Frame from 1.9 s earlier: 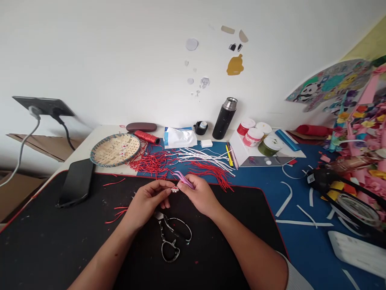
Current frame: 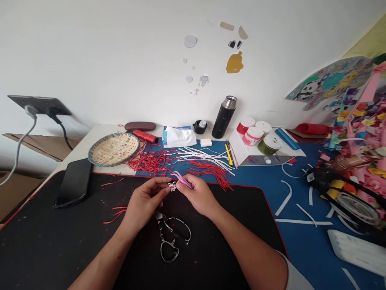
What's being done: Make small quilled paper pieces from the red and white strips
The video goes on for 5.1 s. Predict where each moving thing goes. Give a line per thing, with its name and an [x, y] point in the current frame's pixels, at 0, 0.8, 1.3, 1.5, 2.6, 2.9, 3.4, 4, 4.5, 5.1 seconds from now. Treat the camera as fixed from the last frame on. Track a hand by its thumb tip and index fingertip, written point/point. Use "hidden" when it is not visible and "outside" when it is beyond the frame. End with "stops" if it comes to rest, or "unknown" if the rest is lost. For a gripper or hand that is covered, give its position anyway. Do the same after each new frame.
left hand: [174, 188]/[172, 180] [173, 186]/[172, 185] [175, 190]/[175, 186] [176, 190]/[176, 188] [176, 190]/[175, 187] [175, 189]/[173, 186] [174, 188]/[172, 185] [175, 189]/[174, 186] [173, 186]/[173, 184] [170, 183]/[171, 181]

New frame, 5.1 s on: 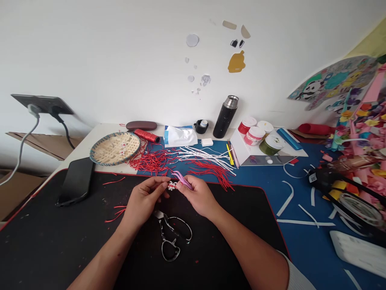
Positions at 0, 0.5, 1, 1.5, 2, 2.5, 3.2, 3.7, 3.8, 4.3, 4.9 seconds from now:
small red and white strip piece: [171, 186] [171, 187] [171, 185] [172, 184] [175, 188] [174, 193] [167, 185] [168, 188] [169, 189] [166, 188] [169, 191]
left hand: [171, 182]/[172, 180] [170, 184]/[169, 182] [168, 180]/[168, 178] [165, 179]/[167, 177] [166, 177]/[167, 174] [174, 187]/[180, 195] [173, 185]/[169, 184] [168, 188]/[171, 188] [168, 189]/[172, 188] [168, 186]/[170, 188] [170, 189]/[174, 191]
right hand: [176, 183]/[183, 191] [177, 183]/[185, 190] [179, 181]/[185, 188] [179, 181]/[184, 189] [177, 183]/[183, 191] [175, 184]/[179, 193] [178, 179]/[184, 188] [172, 185]/[175, 190] [172, 186]/[175, 191] [176, 181]/[178, 188] [173, 183]/[177, 192]

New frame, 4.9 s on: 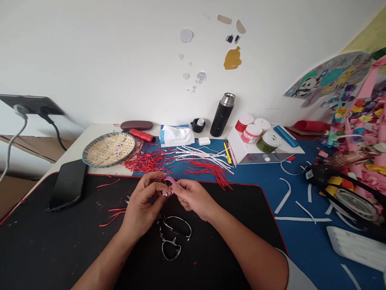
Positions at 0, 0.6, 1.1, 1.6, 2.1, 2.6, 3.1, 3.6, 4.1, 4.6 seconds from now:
pink curved tweezers: [174, 182] [176, 181] [178, 180] [181, 180] [181, 176] [175, 179] [175, 179] [178, 179] [179, 184] [182, 178]
small red and white strip piece: [165, 193] [167, 191] [172, 193] [174, 194] [160, 183] [166, 188] [168, 189] [170, 186] [169, 187] [157, 179]
left hand: [166, 190]/[170, 192] [166, 190]/[171, 188] [165, 184]/[168, 178] [176, 198]/[178, 195] [157, 184]/[161, 183] [161, 187]/[168, 187] [163, 188]/[171, 187] [171, 188]/[173, 181] [173, 189]/[170, 191] [160, 180]/[157, 181]
right hand: [169, 184]/[174, 193] [169, 188]/[175, 191] [172, 187]/[176, 190] [173, 184]/[178, 188] [174, 179]/[180, 186] [171, 181]/[174, 189] [170, 182]/[176, 190] [172, 183]/[177, 190] [171, 188]/[176, 194] [178, 181]/[177, 179]

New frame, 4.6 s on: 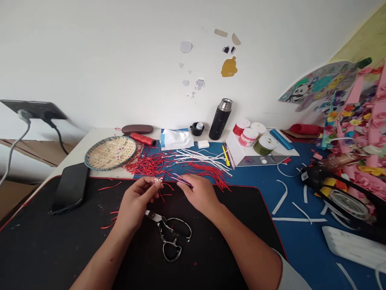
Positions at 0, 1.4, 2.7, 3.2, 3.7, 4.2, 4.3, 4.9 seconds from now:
pink curved tweezers: [182, 180] [184, 190] stops
metal scissors with dark handles: [162, 222] [162, 223] [170, 203] [169, 200] [172, 200] stops
small red and white strip piece: [159, 181] [150, 178] [135, 173] [141, 173] [145, 177] stops
left hand: [161, 182]/[158, 183] [152, 180]/[151, 181] [136, 173]/[139, 176] [143, 175]/[143, 182] [148, 176]/[147, 183] stops
right hand: [178, 183]/[177, 181] [170, 243]/[168, 235] [171, 236]/[169, 211] [172, 233]/[166, 204] [174, 231]/[166, 204] stops

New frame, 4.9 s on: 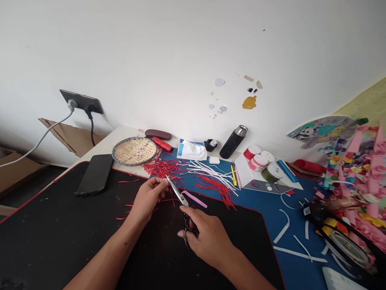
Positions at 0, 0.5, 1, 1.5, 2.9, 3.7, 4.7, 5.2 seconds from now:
metal scissors with dark handles: [185, 204] [183, 203] [184, 204] [183, 206] [185, 214] [184, 216] [188, 212] [189, 214]
small red and white strip piece: [167, 180] [165, 180] [165, 179] [166, 179] [167, 187] [167, 188] [171, 184] [170, 186]
left hand: [171, 179]/[166, 186] [170, 179]/[165, 186] [170, 178]/[165, 186] [170, 178]/[167, 178] [173, 180]/[170, 184] stops
right hand: [183, 233]/[179, 208] [181, 232]/[178, 208] [183, 231]/[178, 207] [183, 237]/[178, 212] [185, 244]/[179, 219] [184, 246]/[178, 221] [189, 242]/[184, 219] [189, 243]/[183, 219]

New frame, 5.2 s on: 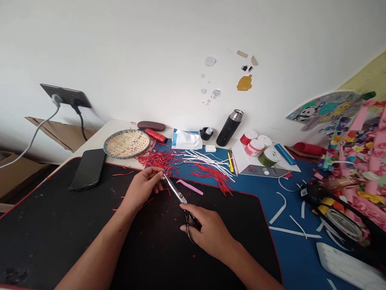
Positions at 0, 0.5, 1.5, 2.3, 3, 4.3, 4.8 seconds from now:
right hand: [184, 228]/[179, 206] [185, 229]/[178, 208] [183, 231]/[178, 210] [183, 234]/[178, 213] [180, 235]/[177, 218] [178, 235]/[179, 216] [178, 241]/[178, 214]

